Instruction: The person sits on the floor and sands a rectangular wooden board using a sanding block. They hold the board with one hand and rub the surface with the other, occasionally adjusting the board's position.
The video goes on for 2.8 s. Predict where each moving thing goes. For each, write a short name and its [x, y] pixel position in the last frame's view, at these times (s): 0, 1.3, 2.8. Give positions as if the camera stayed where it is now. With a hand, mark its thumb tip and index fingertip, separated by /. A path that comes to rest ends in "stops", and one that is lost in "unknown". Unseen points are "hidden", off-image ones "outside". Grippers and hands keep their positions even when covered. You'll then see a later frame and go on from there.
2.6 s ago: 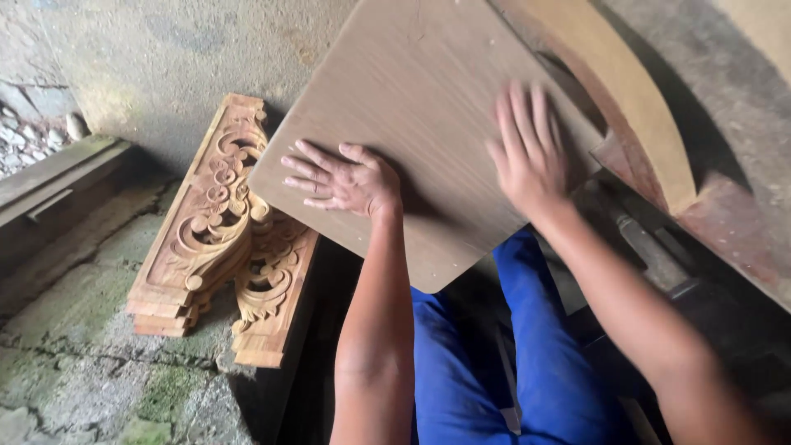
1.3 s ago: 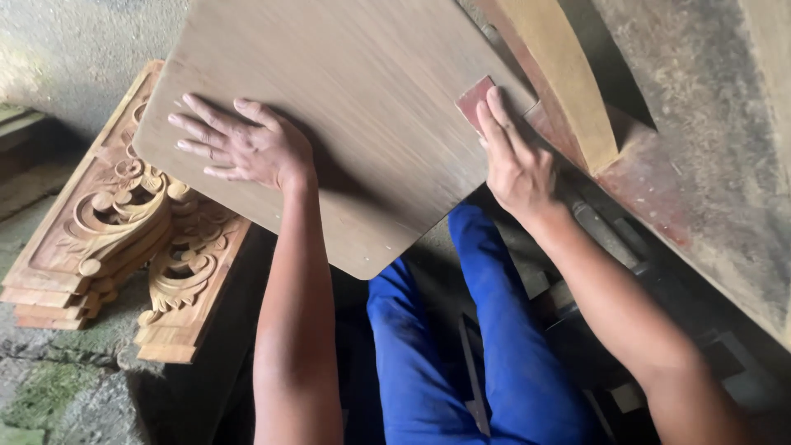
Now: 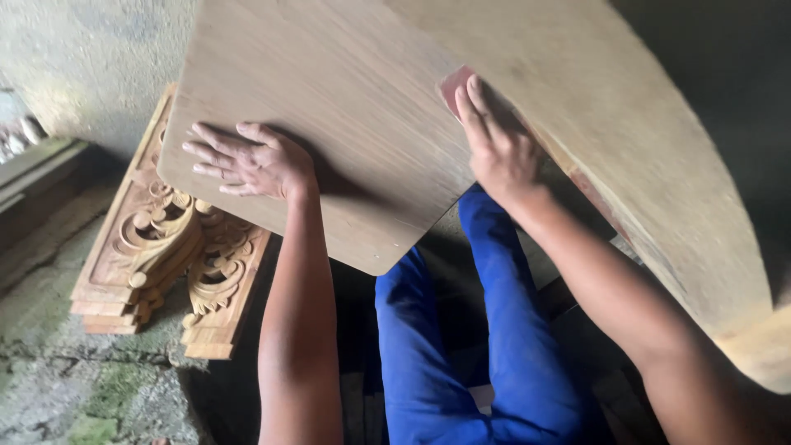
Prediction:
wooden chair with flat board seat: [340, 111] [418, 147] [375, 220]
reddish sandpaper block: [460, 93] [572, 130] [706, 347]
left hand: [242, 127]/[196, 128] [321, 252]/[322, 257] [452, 215]/[423, 207]
right hand: [485, 120]/[465, 97] [573, 154]/[569, 151] [721, 359]/[705, 342]

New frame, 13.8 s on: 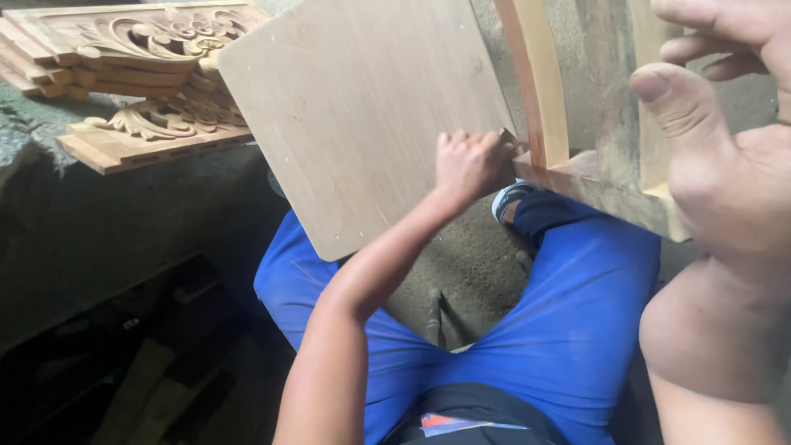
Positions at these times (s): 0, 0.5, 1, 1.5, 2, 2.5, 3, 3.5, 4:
wooden chair with flat board seat: [371, 117] [368, 120] [366, 126] [366, 126] [376, 116] [378, 116] [380, 121] [381, 128] [390, 134]
reddish sandpaper block: [507, 141] [485, 128] [442, 210] [467, 199] [501, 106] [481, 130] [463, 153] [469, 186] [462, 140]
left hand: [506, 132]/[493, 131] [487, 114]/[471, 120] [445, 201]/[430, 221] [369, 168]/[360, 162] [358, 105]/[314, 106] [356, 102]/[314, 102] [361, 104]/[316, 104] stops
right hand: [663, 38]/[694, 13] [653, 43]/[716, 116] [578, 238]/[581, 223] [467, 214]/[462, 198] [493, 126]/[508, 108] [585, 182]/[603, 164] [468, 166]/[452, 147] [480, 188]/[458, 172] [478, 172]/[458, 151]

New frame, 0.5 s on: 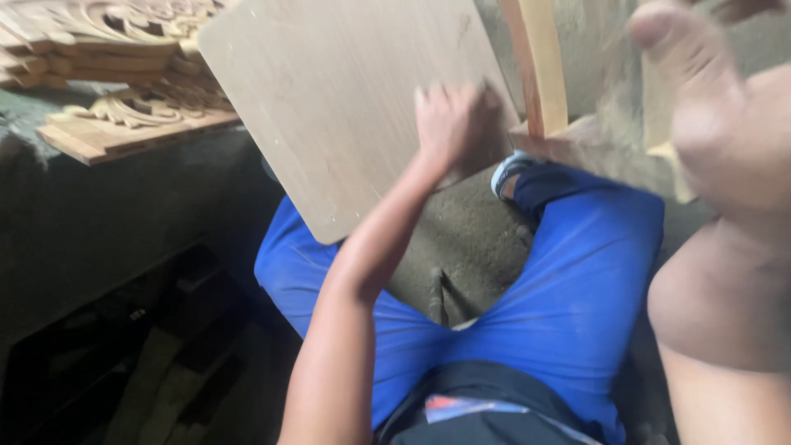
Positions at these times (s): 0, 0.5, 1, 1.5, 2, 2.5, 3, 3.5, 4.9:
wooden chair with flat board seat: [365, 99] [363, 104] [363, 104] [373, 95] [375, 95] [377, 100] [379, 107] stops
reddish sandpaper block: [484, 105] [442, 189] [467, 178] [502, 80] [481, 107] [463, 130] [469, 164] [461, 117] [479, 162]
left hand: [487, 90]/[470, 97] [445, 180]/[430, 202] [367, 148]/[358, 142] [354, 83]/[309, 86] [353, 80]/[309, 81] [358, 83]/[312, 83] [359, 83]/[314, 81] [363, 85]/[318, 86] [361, 79]/[315, 80]
right hand: [661, 1]/[725, 78] [581, 208]/[584, 194] [467, 193]/[462, 177] [493, 101]/[509, 82] [586, 159]/[605, 141] [468, 144]/[451, 125] [480, 167]/[458, 150] [478, 151]/[457, 129] [486, 173]/[474, 147]

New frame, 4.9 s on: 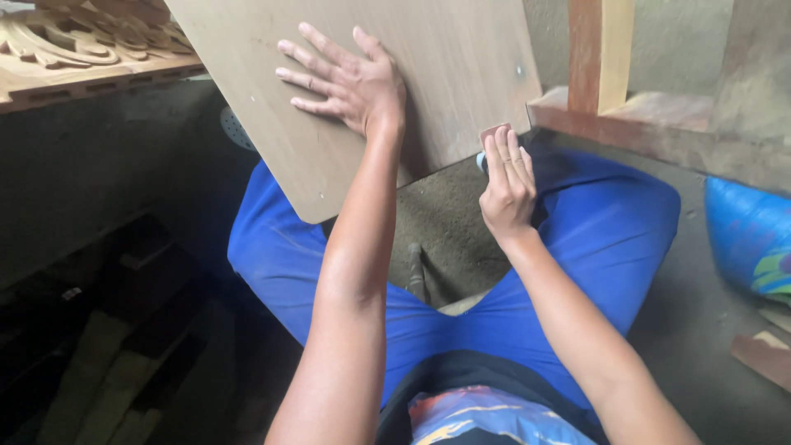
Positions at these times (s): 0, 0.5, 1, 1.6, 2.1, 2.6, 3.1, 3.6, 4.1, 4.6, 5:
reddish sandpaper block: [497, 141] [503, 144] [510, 170] [494, 127] [502, 131] [498, 147] [513, 100] [516, 165] [466, 126] [467, 114] [460, 137]
right hand: [504, 154]/[491, 122] [510, 170]/[499, 137] [520, 189]/[506, 163] [502, 150]/[487, 126] [507, 147]/[494, 117] [509, 170]/[495, 139] [522, 143]/[504, 111] [522, 183]/[509, 159] [477, 159]/[457, 132] [477, 146]/[456, 118] [475, 169]/[452, 142]

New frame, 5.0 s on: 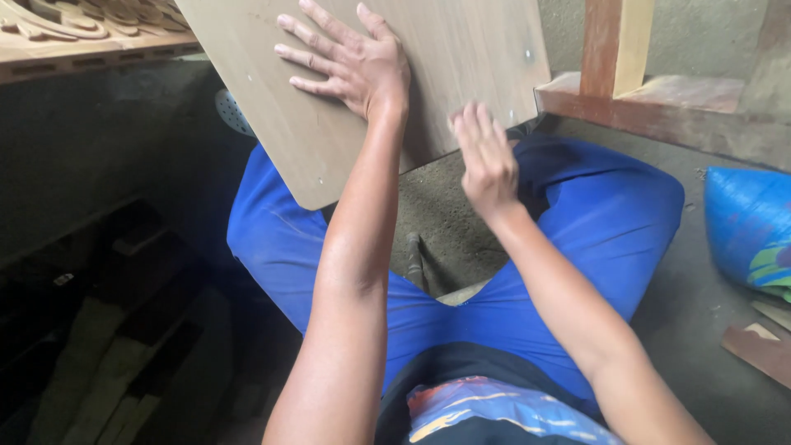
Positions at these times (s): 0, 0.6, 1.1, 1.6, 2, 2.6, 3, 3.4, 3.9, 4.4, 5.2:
wooden chair with flat board seat: [389, 62] [392, 68] [391, 65] [396, 75] [395, 70] [379, 17] [380, 17] [375, 12] [368, 10] [375, 17] [372, 37]
reddish sandpaper block: [467, 124] [449, 107] [464, 181] [444, 115] [453, 175] [460, 121] [468, 126] [468, 142] [470, 50] [473, 106] [479, 135]
right hand: [482, 157]/[458, 129] [464, 150]/[441, 119] [481, 197]/[457, 175] [460, 155]/[440, 125] [469, 192]/[445, 165] [442, 158]/[450, 120] [430, 181]/[457, 122] [431, 183]/[458, 122] [421, 124]/[456, 56] [425, 166]/[463, 96] [437, 172]/[471, 106]

